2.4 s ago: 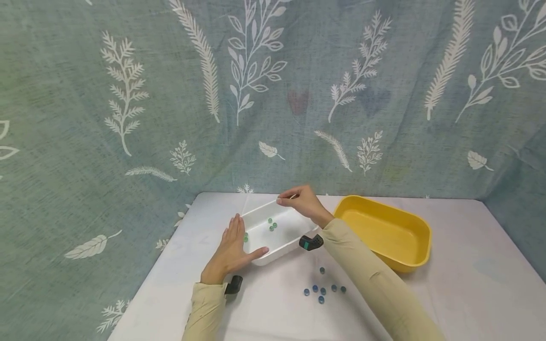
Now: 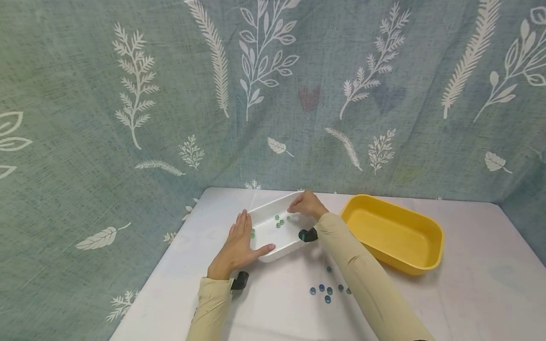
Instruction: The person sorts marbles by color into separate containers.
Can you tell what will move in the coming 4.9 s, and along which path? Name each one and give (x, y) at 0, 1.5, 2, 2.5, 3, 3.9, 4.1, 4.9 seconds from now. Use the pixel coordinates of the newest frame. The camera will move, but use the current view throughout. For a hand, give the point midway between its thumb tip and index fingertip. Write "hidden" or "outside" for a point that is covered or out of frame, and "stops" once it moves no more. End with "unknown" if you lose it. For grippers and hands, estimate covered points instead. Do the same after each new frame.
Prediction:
right hand: (279, 209) (308, 198) (332, 204) (359, 208) (382, 215) (410, 223) stops

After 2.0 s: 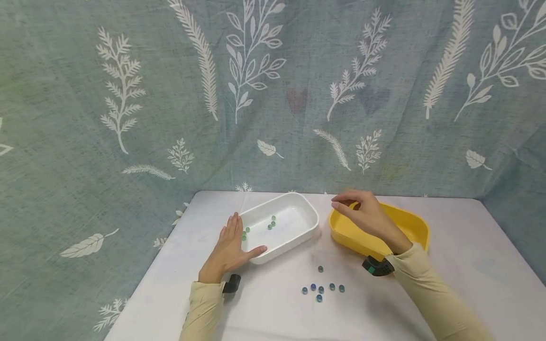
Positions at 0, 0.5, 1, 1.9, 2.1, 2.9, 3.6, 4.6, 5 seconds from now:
blue glass marble: (305, 290) (305, 290) (305, 290) (305, 290) (305, 290) (305, 290) (305, 289) (302, 266) (309, 248)
right hand: (321, 204) (347, 208) (369, 213) (396, 221) stops

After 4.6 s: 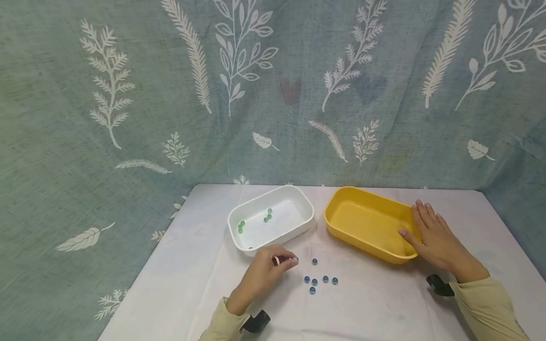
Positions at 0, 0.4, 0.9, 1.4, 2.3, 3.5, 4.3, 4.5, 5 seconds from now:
blue glass marble: (295, 260) (301, 243) (312, 229) (321, 222) (347, 209) (358, 209) (350, 218) stops
left hand: (288, 261) (293, 243) (303, 230) (312, 220) (338, 206) (346, 205) (343, 202) (342, 200) (331, 200)

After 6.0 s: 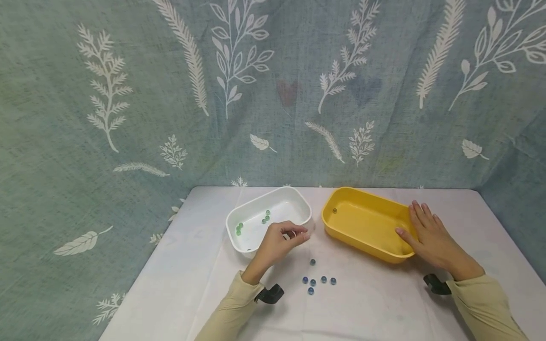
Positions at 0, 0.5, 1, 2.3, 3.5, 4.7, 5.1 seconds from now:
blue glass marble: (305, 279) (305, 279) (305, 279) (302, 244) (324, 213) (344, 202) (347, 205)
left hand: (299, 233) (294, 261) (295, 280) (292, 245) (314, 213) (333, 202) (335, 204)

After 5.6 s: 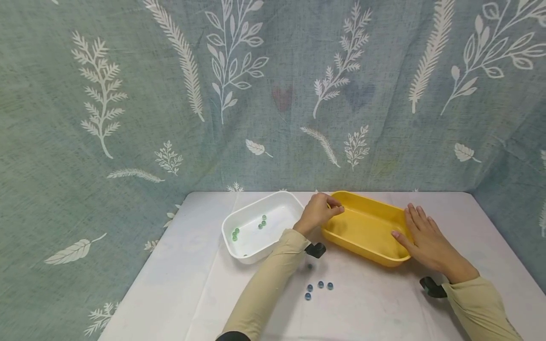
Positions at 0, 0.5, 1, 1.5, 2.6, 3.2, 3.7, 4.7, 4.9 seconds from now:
blue glass marble: (342, 208) (335, 227) (335, 227) (335, 227) (335, 227) (335, 227) hidden hidden hidden
left hand: (332, 208) (332, 207) (327, 204) (318, 206) (299, 247) (300, 259) (301, 266) (300, 264) (302, 259)

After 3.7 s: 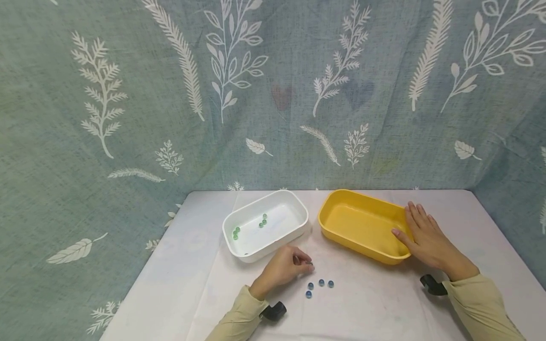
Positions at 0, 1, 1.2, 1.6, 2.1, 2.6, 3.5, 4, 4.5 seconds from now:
blue glass marble: (311, 265) (311, 262) (312, 258) (316, 251) (318, 240) (323, 231) (328, 215) (336, 206) (341, 206)
left hand: (302, 264) (301, 262) (302, 258) (306, 252) (309, 241) (313, 232) (319, 216) (326, 208) (331, 206)

